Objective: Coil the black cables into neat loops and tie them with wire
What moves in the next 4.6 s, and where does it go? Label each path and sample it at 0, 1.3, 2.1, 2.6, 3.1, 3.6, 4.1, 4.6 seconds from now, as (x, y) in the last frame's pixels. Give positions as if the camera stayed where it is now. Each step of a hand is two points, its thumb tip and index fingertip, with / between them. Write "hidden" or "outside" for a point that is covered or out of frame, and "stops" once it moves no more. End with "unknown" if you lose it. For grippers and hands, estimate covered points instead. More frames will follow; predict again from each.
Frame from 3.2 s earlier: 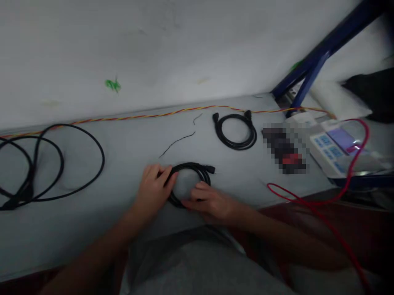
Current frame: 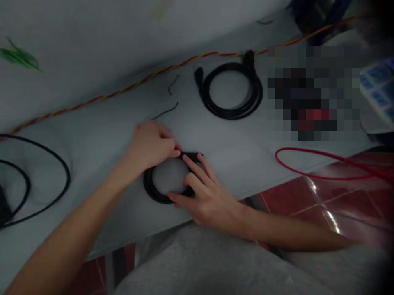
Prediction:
black HDMI cable: (171, 176) (172, 176) (173, 177) (171, 177) (170, 177) (170, 176) (176, 167) (239, 67)
left hand: (175, 148)/(179, 149) (156, 165)/(158, 158) (156, 165)/(160, 166) (157, 166)/(155, 160) (154, 170)/(151, 158) (154, 168)/(151, 158) (161, 154)/(151, 141) (226, 47)/(207, 45)
right hand: (180, 201)/(170, 195) (180, 200)/(171, 195) (179, 200)/(171, 195) (179, 201)/(170, 196) (180, 200)/(169, 197) (181, 200)/(169, 195) (188, 193)/(174, 187) (239, 155)/(234, 141)

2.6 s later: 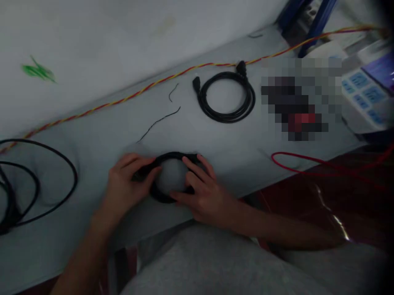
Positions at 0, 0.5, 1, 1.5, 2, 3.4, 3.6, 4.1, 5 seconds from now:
black HDMI cable: (172, 177) (171, 177) (172, 176) (176, 166) (224, 83) (218, 93) (218, 93) (219, 100) (219, 100)
black HDMI cable: (30, 185) (30, 185) (30, 185) (30, 185) (30, 185) (30, 185) (30, 185) (30, 185) (64, 189)
left hand: (158, 167)/(157, 161) (156, 170)/(153, 159) (156, 168)/(153, 160) (162, 154)/(153, 143) (217, 61)/(202, 58) (205, 84)/(205, 78) (202, 82)/(193, 70) outside (11, 216)/(5, 204)
right hand: (180, 200)/(171, 195) (181, 199)/(171, 196) (181, 199)/(170, 195) (188, 192)/(175, 185) (234, 154)/(227, 140) (229, 135)/(216, 130) (229, 135)/(215, 130) (180, 142)/(164, 140) (140, 153)/(131, 151)

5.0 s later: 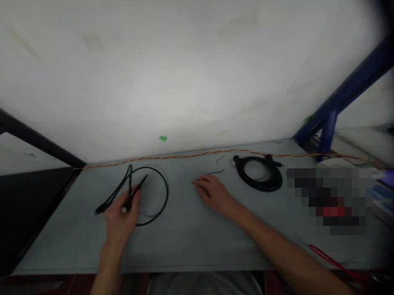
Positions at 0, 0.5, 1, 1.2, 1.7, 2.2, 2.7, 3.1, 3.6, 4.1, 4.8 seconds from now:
black HDMI cable: (137, 195) (174, 206) (180, 211) (182, 211) (181, 210) (176, 209) (177, 210) (181, 213) (186, 216) (187, 215) (191, 212)
left hand: (138, 194)/(134, 187) (192, 210)/(186, 194) (198, 217)/(194, 195) (168, 202)/(164, 188) (162, 199)/(156, 193) (164, 191)/(160, 184) (178, 181)/(177, 176) (179, 179)/(178, 178) (180, 181)/(180, 179) (180, 181)/(181, 176) (181, 184)/(181, 187)
right hand: (198, 187)/(192, 185) (196, 189)/(192, 188) (194, 191)/(197, 197) (195, 191)/(195, 193) (197, 189)/(194, 183) (196, 188)/(193, 180) (195, 186)/(193, 178) (195, 185)/(193, 180) (181, 214)/(194, 176) (184, 214)/(195, 176) (200, 181)/(199, 184)

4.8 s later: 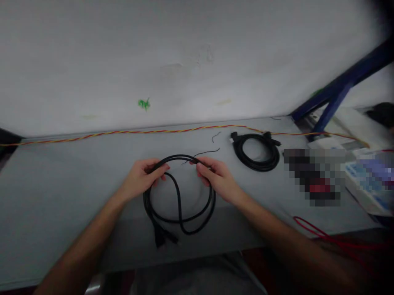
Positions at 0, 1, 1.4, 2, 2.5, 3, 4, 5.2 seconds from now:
black HDMI cable: (179, 196) (117, 166) (141, 191) (150, 194) (149, 197) (150, 193) (153, 195) (145, 183)
left hand: (169, 167)/(168, 170) (107, 222)/(107, 203) (150, 229)/(159, 219) (154, 231)/(157, 215) (130, 226)/(122, 208) (100, 184)/(104, 179) (141, 224)/(144, 221) (128, 164)/(120, 154)
right hand: (196, 164)/(192, 167) (199, 166)/(188, 160) (188, 178)/(179, 173) (179, 188)/(173, 182) (180, 190)/(175, 175) (183, 185)/(177, 172) (183, 187)/(177, 169) (176, 188)/(177, 172)

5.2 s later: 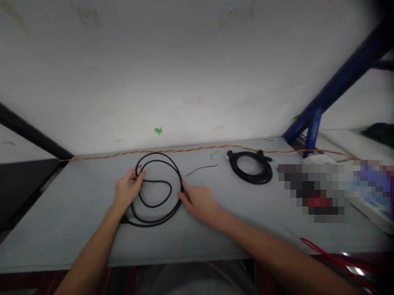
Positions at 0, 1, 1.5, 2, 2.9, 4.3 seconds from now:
black HDMI cable: (156, 189) (144, 184) (169, 196) (177, 207) (170, 209) (181, 194)
left hand: (145, 173)/(140, 166) (126, 172)/(122, 171) (151, 213)/(153, 205) (173, 243)/(189, 235) (143, 206)/(140, 198) (192, 191)/(191, 184)
right hand: (179, 194)/(182, 183) (181, 189)/(182, 178) (199, 165)/(177, 180) (191, 179)/(191, 188) (187, 181)/(183, 177) (215, 162)/(208, 159)

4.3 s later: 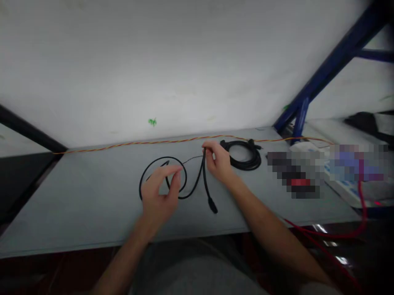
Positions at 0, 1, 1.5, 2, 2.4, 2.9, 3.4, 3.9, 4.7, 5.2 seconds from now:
black HDMI cable: (174, 179) (175, 188) (164, 194) (150, 190) (158, 192) (164, 196) (167, 194) (170, 199) (173, 204) (168, 199)
left hand: (183, 175)/(183, 169) (165, 216)/(162, 207) (148, 200)/(144, 199) (117, 181)/(107, 179) (141, 178)/(142, 170) (159, 175)/(162, 168) (142, 177)/(138, 174) (154, 191)/(155, 180) (160, 173)/(164, 171) (143, 173)/(148, 172)
right hand: (207, 150)/(200, 148) (203, 150)/(199, 154) (185, 166)/(187, 177) (182, 169)/(182, 178) (180, 170)/(180, 172) (174, 169)/(176, 172) (178, 176)/(179, 175) (176, 176)/(175, 175) (165, 170)/(163, 169) (177, 169)/(177, 169)

